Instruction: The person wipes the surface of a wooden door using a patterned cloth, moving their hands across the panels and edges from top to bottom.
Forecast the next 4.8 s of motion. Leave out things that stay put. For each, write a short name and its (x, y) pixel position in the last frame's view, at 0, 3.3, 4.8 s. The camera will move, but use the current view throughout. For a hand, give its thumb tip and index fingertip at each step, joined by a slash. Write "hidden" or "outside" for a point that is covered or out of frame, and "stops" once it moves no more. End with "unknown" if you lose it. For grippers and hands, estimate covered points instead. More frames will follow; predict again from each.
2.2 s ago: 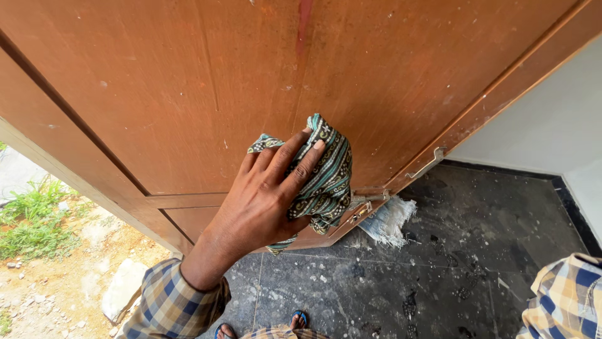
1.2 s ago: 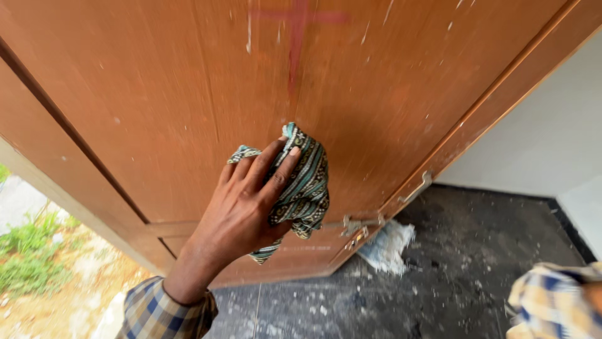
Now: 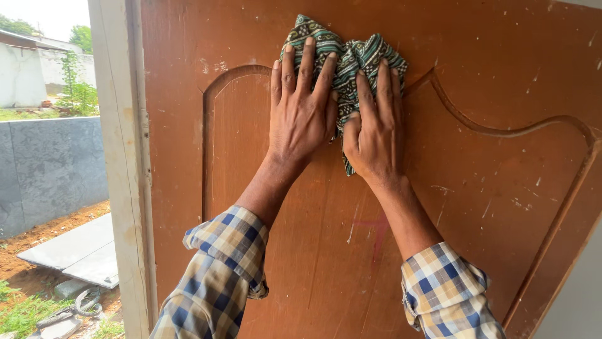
green patterned cloth: (343, 75) outside hidden
left hand: (335, 91)/(327, 53) outside unknown
right hand: (355, 112)/(359, 73) outside unknown

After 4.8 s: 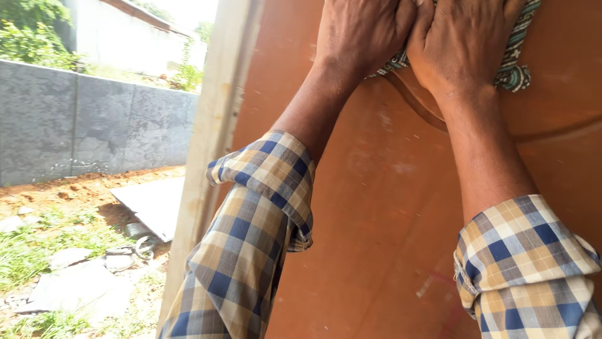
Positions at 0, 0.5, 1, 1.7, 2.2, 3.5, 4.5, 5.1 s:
green patterned cloth: hidden hidden (372, 69) (320, 140) (331, 112) (497, 131) outside outside

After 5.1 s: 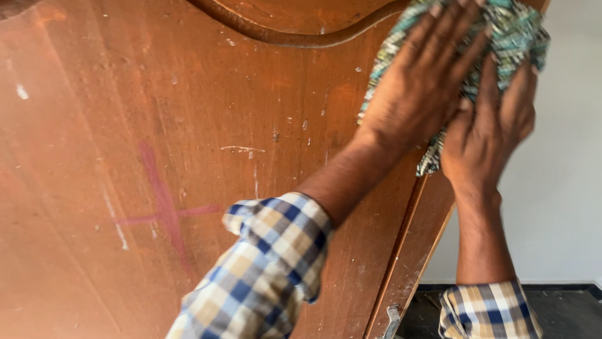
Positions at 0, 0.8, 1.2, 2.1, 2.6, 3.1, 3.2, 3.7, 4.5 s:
green patterned cloth: (456, 66) (437, 75) (300, 67) outside outside outside outside outside outside
left hand: (474, 97)/(486, 24) (422, 113)/(432, 50) (276, 98)/(270, 31) outside outside outside outside outside outside
right hand: (470, 100)/(493, 60) (414, 103)/(451, 59) (283, 89)/(304, 38) outside outside outside outside outside outside

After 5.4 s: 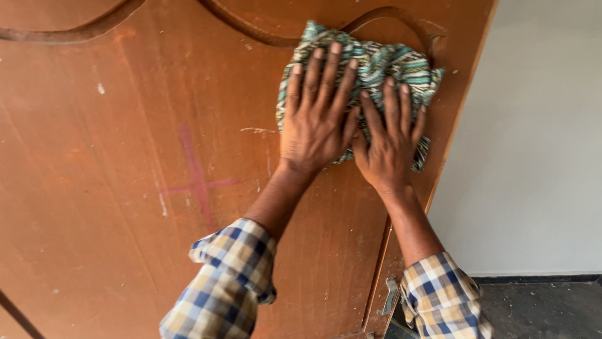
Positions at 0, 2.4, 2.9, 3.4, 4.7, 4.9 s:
green patterned cloth: (359, 94) (413, 44) (382, 77) (283, 95) outside outside
left hand: (360, 104)/(351, 58) (415, 21)/(395, 15) (377, 84)/(393, 42) (279, 101)/(286, 56) outside outside
right hand: (355, 125)/(366, 94) (412, 57)/(431, 22) (372, 109)/(392, 77) (283, 127)/(299, 91) outside outside

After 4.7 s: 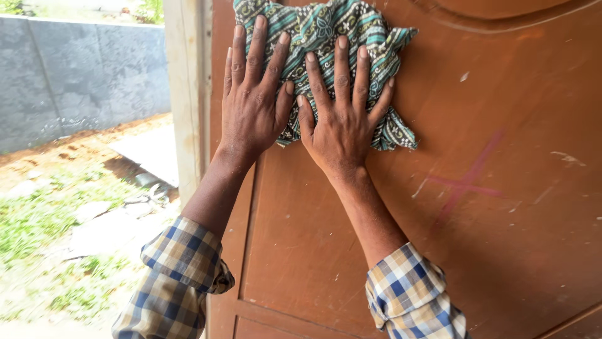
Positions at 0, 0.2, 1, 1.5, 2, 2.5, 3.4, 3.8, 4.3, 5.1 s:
green patterned cloth: (320, 71) (291, 75) (241, 183) (248, 181) (285, 141) (393, 119) outside outside outside (567, 228)
left hand: (289, 81)/(284, 38) (257, 93)/(246, 49) (222, 202)/(204, 181) (248, 197)/(212, 174) (283, 163)/(248, 126) (386, 146)/(373, 90) outside outside outside (534, 242)/(569, 212)
right hand: (301, 98)/(308, 58) (274, 103)/(277, 64) (232, 206)/(219, 180) (249, 206)/(233, 179) (284, 176)/(272, 139) (379, 157)/(387, 113) outside outside outside (530, 238)/(561, 216)

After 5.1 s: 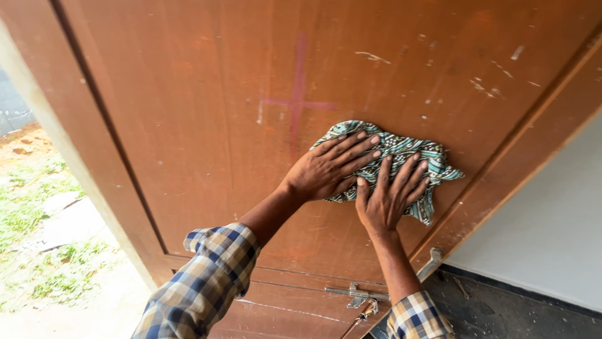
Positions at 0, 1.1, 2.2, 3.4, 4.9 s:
green patterned cloth: (386, 165) (177, 168) (121, 187) (255, 210) (401, 250)
left hand: (358, 181)/(379, 150) (154, 180)/(152, 148) (120, 211)/(97, 190) (245, 228)/(229, 208) (391, 264)/(397, 243)
right hand: (361, 178)/(389, 155) (157, 182)/(170, 152) (108, 208)/(83, 184) (245, 229)/(236, 207) (391, 264)/(402, 245)

